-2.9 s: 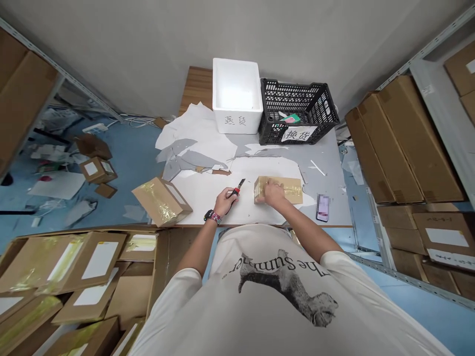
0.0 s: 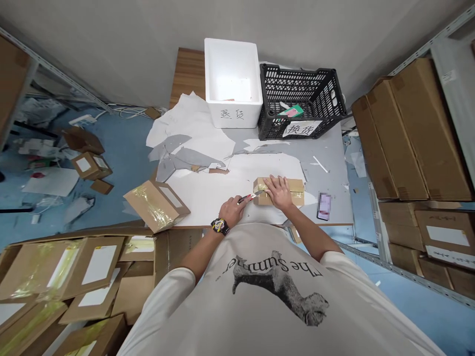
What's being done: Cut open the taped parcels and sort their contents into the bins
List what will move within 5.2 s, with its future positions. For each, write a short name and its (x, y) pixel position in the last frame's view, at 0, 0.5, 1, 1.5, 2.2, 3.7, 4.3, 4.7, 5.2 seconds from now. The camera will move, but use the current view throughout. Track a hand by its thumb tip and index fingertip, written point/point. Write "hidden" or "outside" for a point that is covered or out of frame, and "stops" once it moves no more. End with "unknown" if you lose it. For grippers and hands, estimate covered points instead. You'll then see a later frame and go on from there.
red and black utility knife: (244, 199) (230, 183) (232, 191) (230, 189) (225, 196) stops
left hand: (244, 205)/(252, 197) (233, 191)/(235, 180) (229, 202)/(233, 190) (233, 199)/(236, 189) (262, 188)/(256, 182) (272, 176)/(269, 167) (264, 195)/(263, 194) (252, 205)/(265, 176) (256, 194)/(266, 171)
right hand: (267, 191)/(264, 179) (268, 189)/(265, 179) (266, 188)/(265, 178) (296, 196)/(295, 187) (297, 184)/(290, 185) (286, 203)/(281, 200) (281, 197)/(279, 194) (286, 207)/(294, 183) (286, 199)/(289, 175)

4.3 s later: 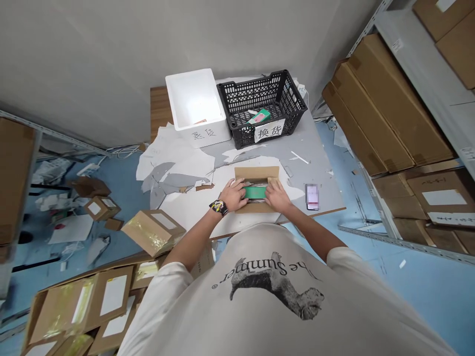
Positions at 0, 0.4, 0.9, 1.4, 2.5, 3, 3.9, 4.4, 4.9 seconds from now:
taped cardboard parcel with paper filling: (257, 191) (258, 192) (256, 186) (254, 178) (252, 171) stops
green and white product box: (255, 193) (255, 193) (255, 193) (254, 181) (268, 163) (249, 207) (240, 216) stops
left hand: (246, 200)/(247, 199) (240, 212)/(246, 182) (242, 201)/(246, 177) (241, 198)/(241, 171) (242, 191)/(240, 163) (248, 219)/(244, 198) (245, 216)/(243, 204) stops
right hand: (264, 198)/(262, 196) (273, 207)/(276, 182) (272, 199)/(269, 176) (253, 188)/(245, 180) (264, 172)/(272, 155) (250, 216)/(245, 200) (245, 212)/(241, 208) (247, 209)/(246, 205) (244, 214)/(246, 209)

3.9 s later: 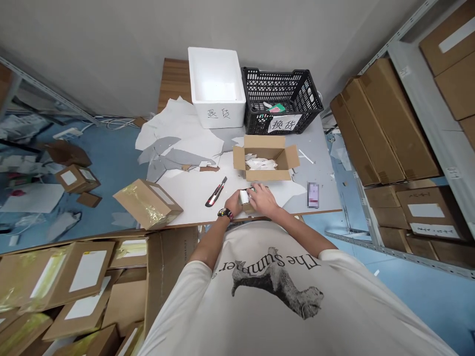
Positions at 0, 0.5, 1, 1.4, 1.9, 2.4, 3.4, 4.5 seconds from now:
cream water bottle: hidden hidden (247, 197) (251, 190) (263, 173) (254, 170) (260, 175) (272, 185)
left hand: (246, 204)/(246, 192) (247, 204)/(245, 193) (248, 203)/(246, 194) (248, 205)/(244, 190) (231, 182)/(230, 176) (231, 173)/(239, 175) (246, 202)/(237, 179) (248, 207)/(250, 198)
right hand: (251, 197)/(247, 193) (253, 195)/(252, 192) (249, 200)/(251, 195) (258, 190)/(261, 185) (277, 171)/(280, 164) (275, 166)/(271, 149) (276, 164)/(283, 138) (281, 187)/(281, 172)

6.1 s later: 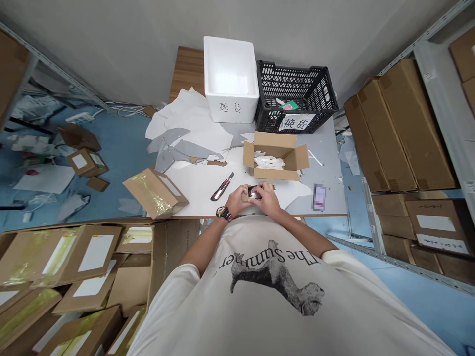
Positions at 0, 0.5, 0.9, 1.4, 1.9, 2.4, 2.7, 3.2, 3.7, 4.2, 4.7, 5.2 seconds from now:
taped cardboard parcel with paper filling: (275, 157) (275, 157) (275, 157) (275, 157) (275, 157) (275, 157) (275, 157) (275, 157) (275, 157) (270, 157) (278, 167) (348, 222)
green and white product box: (255, 195) (255, 193) (255, 197) (256, 192) (256, 196) (251, 178) (276, 76) (270, 96) (272, 100) stops
left hand: (252, 201)/(245, 195) (251, 202)/(243, 187) (246, 204)/(252, 192) (255, 201)/(252, 185) (254, 202)/(256, 189) (248, 184)/(250, 167) (283, 93)/(274, 67) (267, 106)/(267, 92) (267, 97)/(265, 84) (247, 161)/(243, 161) (256, 169)/(253, 168) (320, 211)/(314, 207)
right hand: (252, 198)/(251, 194) (268, 198)/(265, 186) (263, 202)/(256, 191) (261, 191)/(259, 183) (259, 202)/(255, 185) (258, 186)/(258, 160) (286, 99)/(289, 68) (277, 100)/(273, 92) (299, 110)/(294, 108) (292, 162)/(290, 164) (296, 181)/(297, 181) (368, 250)/(365, 244)

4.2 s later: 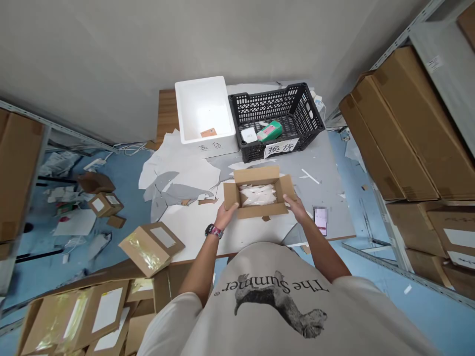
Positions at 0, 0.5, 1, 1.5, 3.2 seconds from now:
taped cardboard parcel with paper filling: (259, 193) (268, 204) (351, 265) outside hidden
yellow-taped parcel with white label: (151, 248) (151, 248) (151, 248) (151, 248) (164, 236)
left hand: (236, 201)/(233, 197) (244, 211)/(242, 207) (315, 258)/(309, 249) (371, 305)/(376, 294) (178, 247)/(169, 240)
right hand: (283, 195)/(283, 193) (289, 216)/(291, 212) (377, 303)/(375, 287) outside (183, 243)/(184, 226)

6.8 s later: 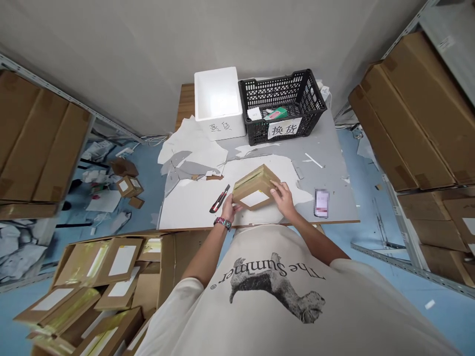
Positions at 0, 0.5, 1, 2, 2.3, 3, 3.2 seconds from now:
red and black utility knife: (220, 200) (220, 200) (221, 197) (276, 181) (280, 190) (271, 192) (268, 189)
left hand: (233, 192)/(237, 194) (240, 202)/(239, 195) (222, 207)/(217, 197) (239, 198)/(238, 190) (241, 197)/(239, 200) (239, 200)/(236, 185) (241, 200)/(235, 184)
right hand: (272, 190)/(270, 183) (274, 199)/(277, 193) (276, 200)/(278, 195) (271, 186)/(275, 185) (277, 194)/(279, 194) (271, 196)/(273, 195) (271, 194)/(270, 190)

